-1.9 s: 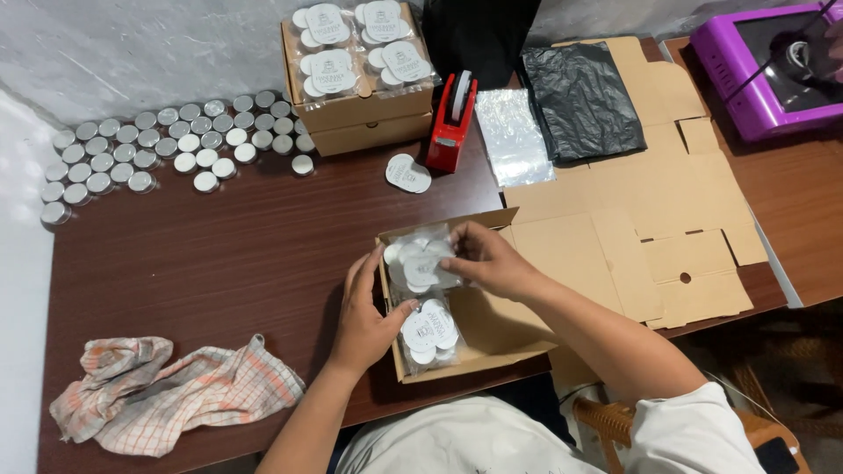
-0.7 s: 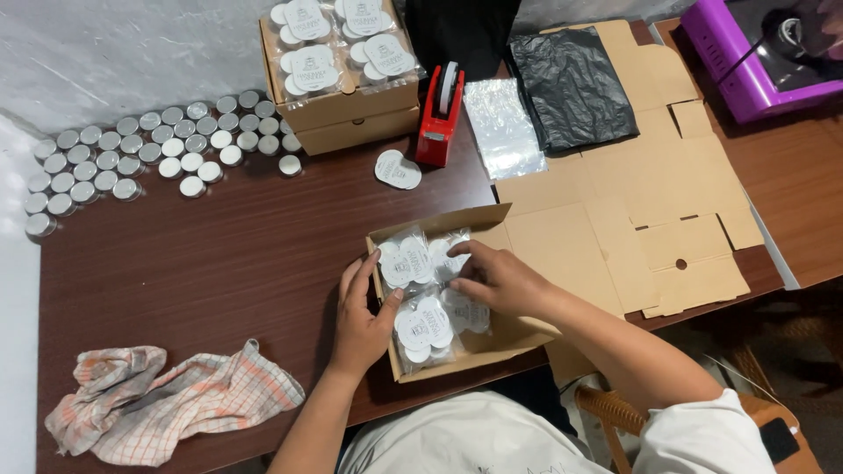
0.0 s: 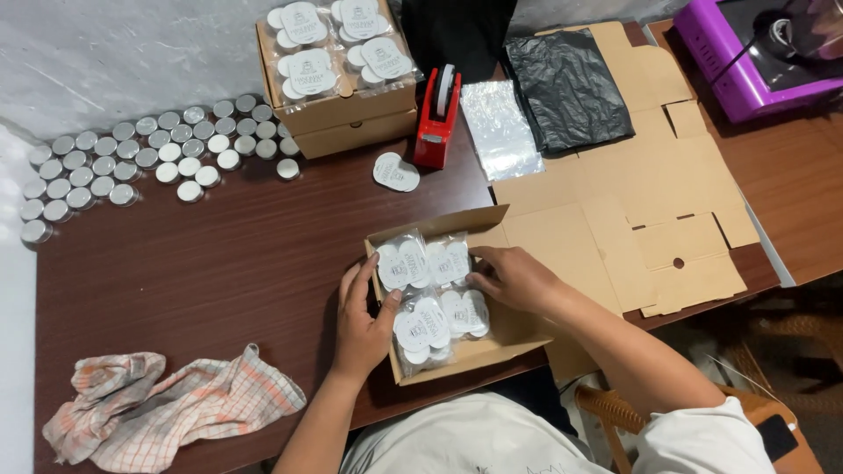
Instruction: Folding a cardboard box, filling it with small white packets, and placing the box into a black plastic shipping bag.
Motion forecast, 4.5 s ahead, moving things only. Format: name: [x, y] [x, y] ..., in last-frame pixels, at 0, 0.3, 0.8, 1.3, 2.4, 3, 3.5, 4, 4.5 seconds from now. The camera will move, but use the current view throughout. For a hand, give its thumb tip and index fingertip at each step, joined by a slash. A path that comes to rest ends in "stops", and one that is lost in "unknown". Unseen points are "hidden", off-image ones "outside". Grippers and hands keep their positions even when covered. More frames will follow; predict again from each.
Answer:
brown cardboard box: [448, 296] [448, 296] [446, 297] [446, 297] [457, 299] [490, 267] [468, 259] [468, 275] [466, 269]
left hand: [396, 291]/[376, 255] [396, 291]/[376, 254] [396, 292]/[375, 256] [402, 287]/[373, 251] [414, 232]/[464, 206] [412, 241]/[443, 213] [405, 281]/[415, 250] [397, 264]/[419, 271] [386, 226]/[344, 201]
right hand: [472, 275]/[470, 251] [469, 280]/[468, 253] [478, 263]/[473, 241] [476, 263]/[473, 231] [615, 323]/[625, 343] [622, 269]/[629, 244] [554, 207]/[592, 168] [526, 254]/[498, 263] [529, 218]/[568, 183]

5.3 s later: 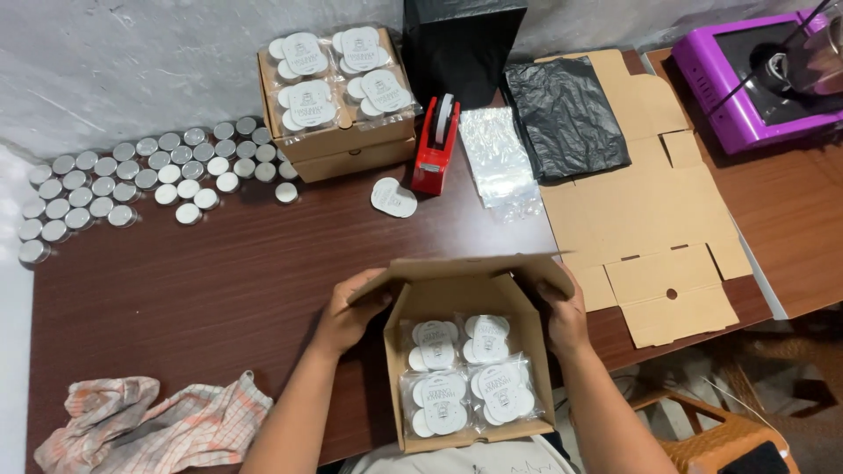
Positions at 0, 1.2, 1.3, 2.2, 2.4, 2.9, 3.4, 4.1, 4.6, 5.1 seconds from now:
brown cardboard box: [466, 349] [464, 328] [463, 328] [476, 364] [471, 366] [456, 359] [432, 325] [442, 357] [433, 325] [430, 326]
left hand: [393, 293]/[399, 274] [467, 347]/[476, 268] [471, 348]/[493, 266] [382, 412]/[352, 393] [382, 375]/[370, 313] [389, 363]/[377, 317] [347, 338]/[340, 287] [355, 425]/[361, 331] [395, 382]/[365, 327] [392, 394]/[373, 336]
right hand: [541, 282]/[538, 264] [535, 261]/[522, 250] [532, 261]/[520, 251] [575, 347]/[542, 316] [572, 334]/[541, 307] [523, 321]/[520, 289] [515, 287]/[491, 232] [506, 396]/[494, 296] [484, 358]/[492, 302] [501, 364]/[482, 314]

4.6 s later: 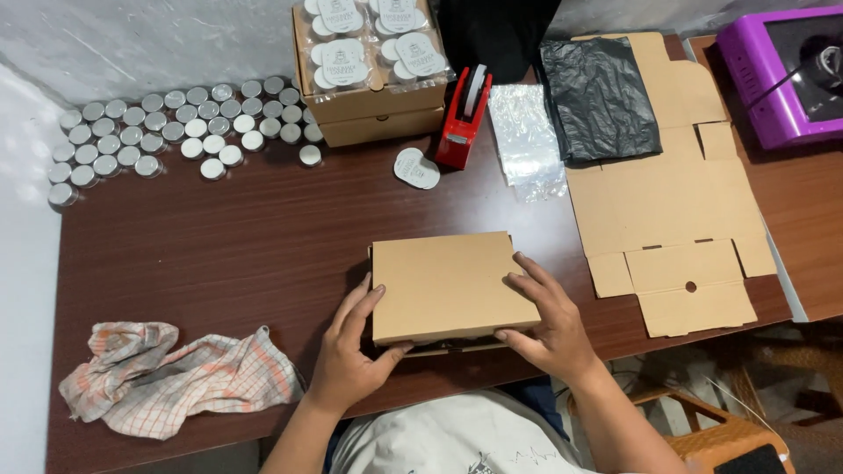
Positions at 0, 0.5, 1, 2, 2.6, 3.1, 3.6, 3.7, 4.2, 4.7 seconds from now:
brown cardboard box: [450, 292] [448, 290] [441, 292] [420, 272] [417, 266] [381, 265] [362, 266] [362, 266] [391, 396] [391, 396]
black plastic shipping bag: [601, 100] [601, 100] [601, 100] [601, 100] [601, 100] [599, 100] [611, 109] [639, 94] [738, 102] [662, 205]
left hand: [406, 347]/[381, 290] [404, 357]/[388, 299] [396, 335]/[389, 306] [384, 291]/[339, 248] [442, 324]/[403, 250] [398, 313]/[361, 244] [382, 311]/[343, 243] [382, 311]/[342, 242] [432, 279]/[379, 205] [463, 234]/[450, 213]
right hand: [497, 330]/[510, 275] [515, 336]/[499, 287] [497, 317]/[497, 274] [465, 279]/[481, 228] [459, 278]/[470, 228] [597, 164]/[589, 136] [679, 100]/[687, 98] [743, 75]/[752, 68] outside outside

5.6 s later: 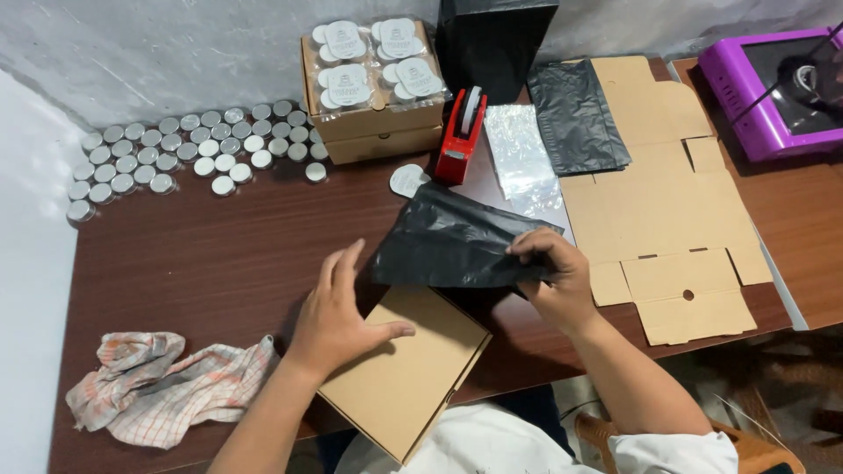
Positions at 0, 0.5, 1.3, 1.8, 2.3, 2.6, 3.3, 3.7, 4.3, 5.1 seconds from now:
brown cardboard box: [402, 369] [402, 369] [402, 369] [402, 369] [402, 369] [402, 369] [402, 369] [402, 369] [395, 379] [430, 405]
black plastic shipping bag: [461, 242] [465, 250] [450, 270] [431, 273] [423, 282] [418, 280] [409, 281] [412, 294] [402, 284] [410, 297]
left hand: [410, 333]/[366, 246] [381, 286]/[398, 268] [398, 312]/[384, 313] [375, 327]/[366, 328] [354, 329]/[346, 330] [355, 325]/[347, 330] [351, 322]/[343, 332] [340, 331]/[339, 337] [341, 355]/[332, 343] [365, 379]/[363, 370]
right hand: [511, 262]/[516, 256] [500, 293]/[507, 288] [502, 346]/[490, 318] [493, 321]/[496, 307] [484, 343]/[473, 320] [479, 334]/[475, 326] [478, 334]/[484, 335] [476, 362]/[470, 359] [475, 334]/[477, 335] [490, 312]/[481, 302]

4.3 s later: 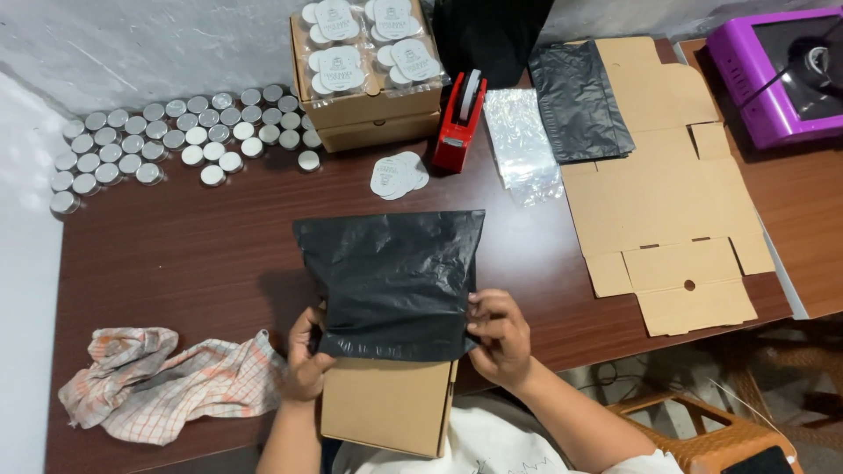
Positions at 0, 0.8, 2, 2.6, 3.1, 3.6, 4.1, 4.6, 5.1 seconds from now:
brown cardboard box: [387, 399] [425, 416] [427, 415] [423, 408] [416, 415] [416, 412] [424, 405] [426, 409] [424, 435]
black plastic shipping bag: [396, 284] [406, 296] [409, 300] [409, 297] [414, 301] [412, 300] [411, 297] [418, 305] [422, 317]
left hand: [336, 352]/[326, 340] [360, 375]/[358, 365] [371, 377]/[363, 365] [372, 378]/[362, 377] [366, 379]/[363, 374] [366, 374]/[368, 371] [357, 361]/[364, 331] [352, 377]/[362, 360] [357, 360]/[352, 346]
right hand: [473, 330]/[475, 332] [488, 308]/[478, 297] [493, 297]/[485, 296] [486, 305]/[490, 294] [502, 330]/[498, 319] [506, 338]/[495, 329] [501, 334]/[493, 333] [504, 345]/[493, 347] [506, 355]/[502, 354]

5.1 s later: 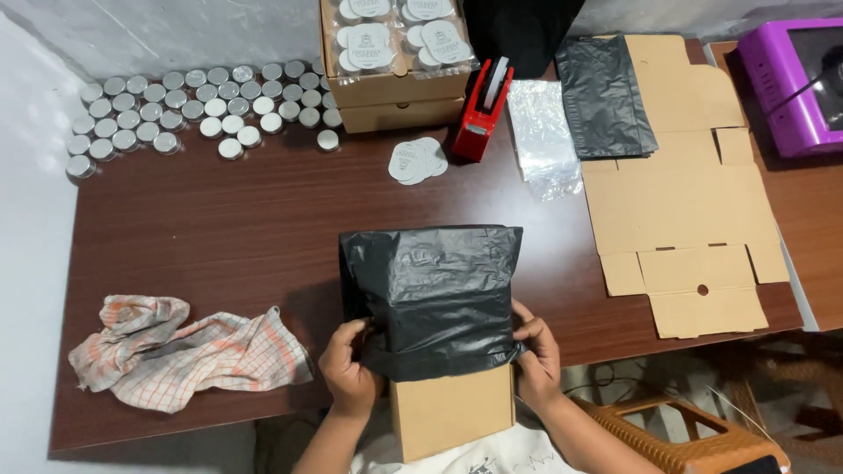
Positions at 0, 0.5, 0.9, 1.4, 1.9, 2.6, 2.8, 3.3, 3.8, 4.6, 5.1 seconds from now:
brown cardboard box: [453, 408] [454, 411] [452, 413] [450, 411] [445, 411] [446, 393] [445, 394] [456, 410] [452, 357] [487, 384] [474, 387]
black plastic shipping bag: [437, 300] [441, 302] [438, 303] [437, 299] [436, 299] [444, 293] [445, 295] [448, 320] [441, 266] [458, 303] [461, 308]
left hand: [370, 338]/[366, 325] [381, 337]/[379, 312] [372, 322]/[376, 320] [363, 309]/[364, 295] [365, 301]/[362, 296] [372, 344]/[368, 327] [367, 348]/[372, 319] [385, 391]/[393, 382] [376, 351]/[383, 335] [434, 392]/[394, 340] [436, 385]/[405, 342]
right hand: [520, 343]/[515, 342] [527, 352]/[520, 345] [514, 358]/[520, 346] [512, 366]/[518, 350] [506, 366]/[516, 359] [512, 356]/[513, 353] [512, 356]/[512, 352] [524, 373]/[523, 373] [533, 322]/[530, 322] [537, 366]/[538, 337] [490, 387]/[529, 317]

